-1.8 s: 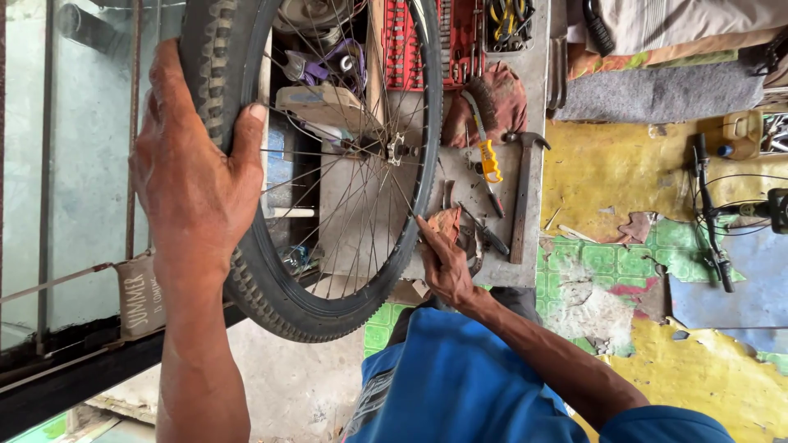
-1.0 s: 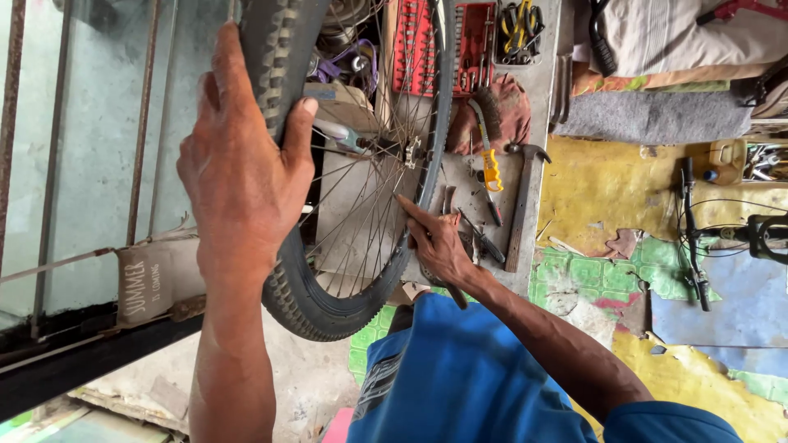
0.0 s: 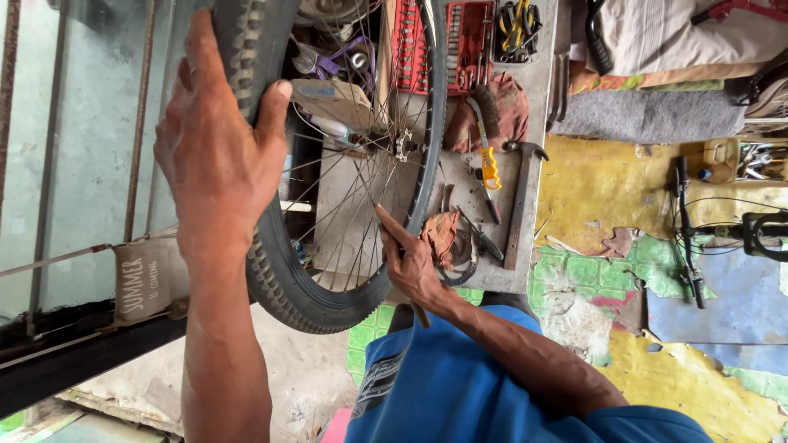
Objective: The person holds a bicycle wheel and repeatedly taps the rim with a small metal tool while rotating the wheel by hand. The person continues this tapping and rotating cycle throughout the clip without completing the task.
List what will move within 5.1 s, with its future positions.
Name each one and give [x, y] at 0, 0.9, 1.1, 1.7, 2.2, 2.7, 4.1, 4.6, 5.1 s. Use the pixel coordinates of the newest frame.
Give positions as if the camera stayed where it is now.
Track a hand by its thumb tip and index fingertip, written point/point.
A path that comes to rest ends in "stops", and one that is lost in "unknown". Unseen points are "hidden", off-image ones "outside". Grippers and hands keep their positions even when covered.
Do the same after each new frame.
bicycle wheel with black knobby tire: [345, 138] [348, 151] [348, 159] [346, 157] [348, 140] [352, 140] [350, 156] stops
thin metal tool with wooden handle: [403, 273] [421, 262] [452, 258] [428, 264] [410, 282] [415, 271] [418, 273] [403, 278] [407, 283]
left hand: [287, 84]/[196, 7] [300, 106]/[209, 38] [312, 124]/[219, 50] [313, 117]/[223, 43] [301, 72]/outside [311, 65]/outside [301, 96]/[218, 27] [304, 97]/[218, 23] [307, 98]/[220, 36]
right hand: [390, 242]/[384, 211] [399, 223]/[388, 195] [409, 214]/[397, 193] [402, 224]/[393, 199] [392, 231]/[387, 202] [397, 221]/[391, 192] [404, 234]/[399, 205] [394, 220]/[382, 199] [386, 229]/[381, 201]

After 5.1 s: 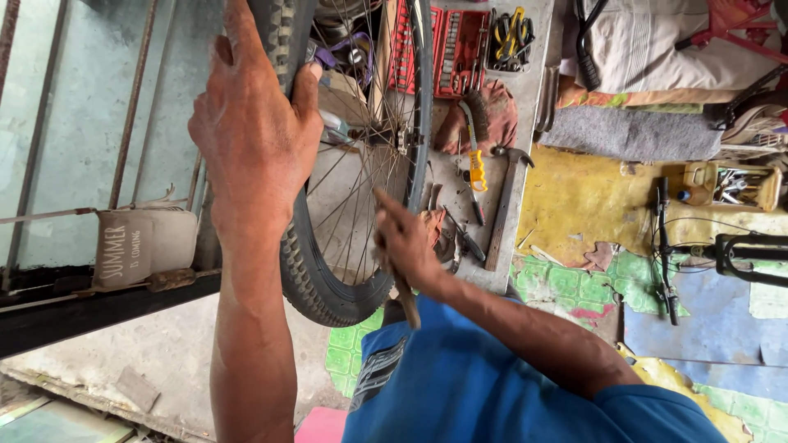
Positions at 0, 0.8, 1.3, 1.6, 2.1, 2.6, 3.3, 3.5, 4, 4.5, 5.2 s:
bicycle wheel with black knobby tire: [350, 133] [328, 131] [327, 135] [324, 139] [320, 134] [329, 143] [322, 140] [320, 139] [322, 135] [326, 142] [326, 143]
thin metal tool with wooden handle: [396, 271] [431, 260] hidden hidden hidden hidden hidden hidden hidden hidden hidden
left hand: [311, 71]/outside [256, 67]/[181, 1] [265, 75]/[200, 16] [256, 81]/[201, 40] [249, 83]/[175, 19] [271, 92]/[196, 30] [250, 86]/[184, 29] [247, 91]/[177, 31] [265, 93]/[182, 21] [262, 88]/[190, 24] [267, 88]/[206, 36]
right hand: [379, 216]/[375, 190] [407, 220]/[399, 195] [396, 215]/[385, 189] [401, 215]/[387, 191] [394, 211]/[380, 186] [398, 206]/[386, 180] [399, 213]/[382, 185] stops

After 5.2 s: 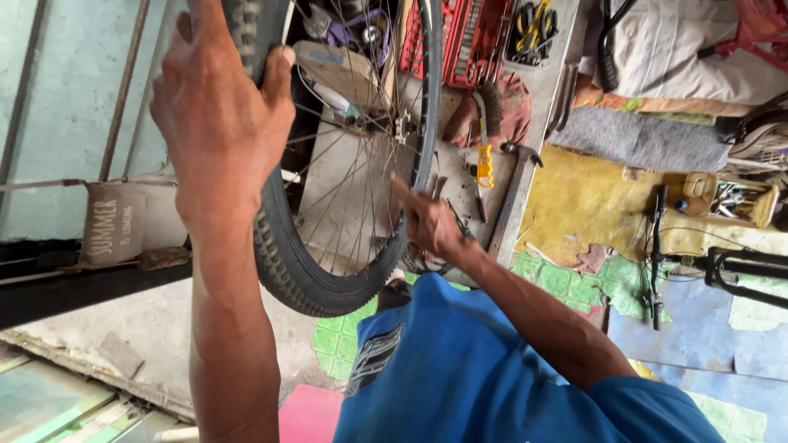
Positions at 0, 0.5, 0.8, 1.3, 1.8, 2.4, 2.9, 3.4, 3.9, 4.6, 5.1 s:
bicycle wheel with black knobby tire: [345, 123] [346, 117] [346, 117] [346, 115] [372, 101] [354, 141] [365, 118] [371, 115] [361, 113] [361, 110] [366, 114]
thin metal tool with wooden handle: hidden hidden hidden [467, 229] [423, 212] [398, 235] [424, 218] hidden hidden hidden hidden
left hand: [285, 56]/outside [284, 55]/outside [289, 51]/outside [297, 49]/outside [387, 246]/[243, 128] [327, 171]/[249, 37] [322, 68]/outside [327, 67]/outside [313, 65]/outside [310, 57]/outside [330, 64]/outside
right hand: [406, 202]/[392, 171] [421, 207]/[411, 177] [407, 208]/[393, 186] [451, 224]/[451, 192] [396, 206]/[397, 196] [380, 219]/[373, 203] [421, 225]/[424, 223] [398, 178]/[398, 189] [392, 183]/[400, 192] [389, 187]/[392, 197] [401, 186]/[410, 193]

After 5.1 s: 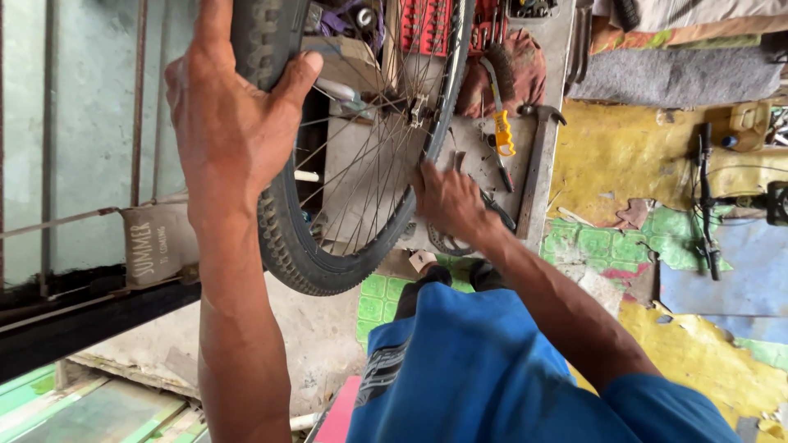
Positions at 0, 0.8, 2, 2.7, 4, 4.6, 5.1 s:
bicycle wheel with black knobby tire: [359, 106] [368, 105] [370, 105] [358, 100] [330, 99] [330, 98] [343, 93]
left hand: [315, 62]/outside [328, 59]/outside [329, 61]/outside [311, 38]/outside [274, 48]/outside [269, 68]/outside [283, 68]/outside
right hand: [413, 173]/[424, 178] [415, 167]/[423, 174] [410, 169]/[418, 173] [413, 172]/[425, 173] [397, 176]/[405, 186] [394, 174]/[405, 176] [412, 179]/[422, 180]

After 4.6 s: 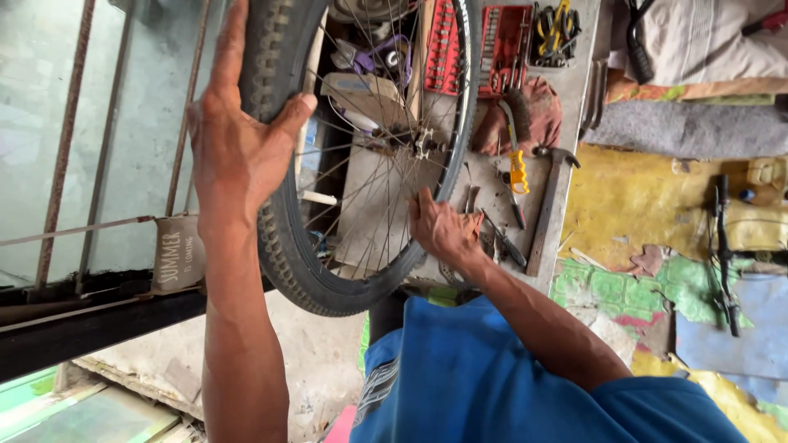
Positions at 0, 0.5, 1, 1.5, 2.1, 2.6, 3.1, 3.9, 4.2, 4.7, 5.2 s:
bicycle wheel with black knobby tire: [364, 133] [376, 129] [370, 134] [371, 136] [348, 141] [352, 139] [353, 141] [355, 147] [349, 148] [354, 153] [355, 156]
thin metal tool with wooden handle: hidden hidden hidden [448, 223] [543, 308] [537, 306] [472, 233] [452, 275] [457, 274] [477, 268] hidden
left hand: [314, 104]/[242, 9] [325, 105]/outside [326, 109]/[252, 14] [324, 119]/[251, 21] [306, 114]/[219, 27] [310, 114]/[220, 24] [310, 115]/[226, 23] [316, 123]/[232, 45] [313, 125]/[229, 38] [332, 136]/[240, 47] [331, 130]/[242, 46]
right hand: [412, 203]/[422, 206] [429, 210]/[438, 211] [426, 207]/[438, 211] [439, 235]/[445, 227] [514, 380]/[530, 363] [520, 376]/[535, 371] [471, 247]/[473, 241] [422, 220]/[426, 231] [426, 223]/[432, 238] [440, 220]/[445, 217] [432, 215]/[442, 213]

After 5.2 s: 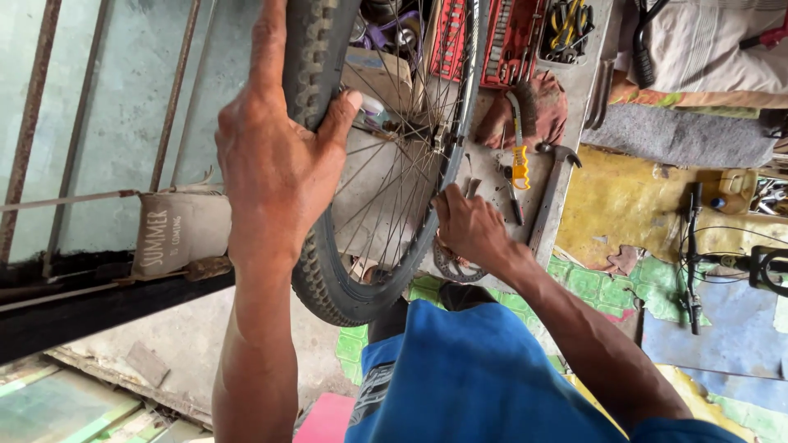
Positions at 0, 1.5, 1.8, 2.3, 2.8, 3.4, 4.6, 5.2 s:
bicycle wheel with black knobby tire: [387, 133] [385, 124] [382, 122] [373, 120] [388, 121] [375, 133] [392, 109] [381, 106]
thin metal tool with wooden handle: hidden [420, 225] [418, 222] [420, 217] [468, 215] [421, 225] hidden hidden
left hand: [358, 102]/outside [335, 100]/outside [329, 108]/outside [316, 98]/outside [344, 123]/[222, 9] [347, 167]/[265, 75] [367, 30]/[319, 5] [334, 32]/outside
right hand: [436, 205]/[446, 203] [415, 219]/[418, 217] [417, 215]/[419, 210] [422, 213]/[423, 211] [446, 199]/[444, 191] [397, 207]/[388, 203] [428, 182]/[426, 194] [415, 187]/[416, 189]

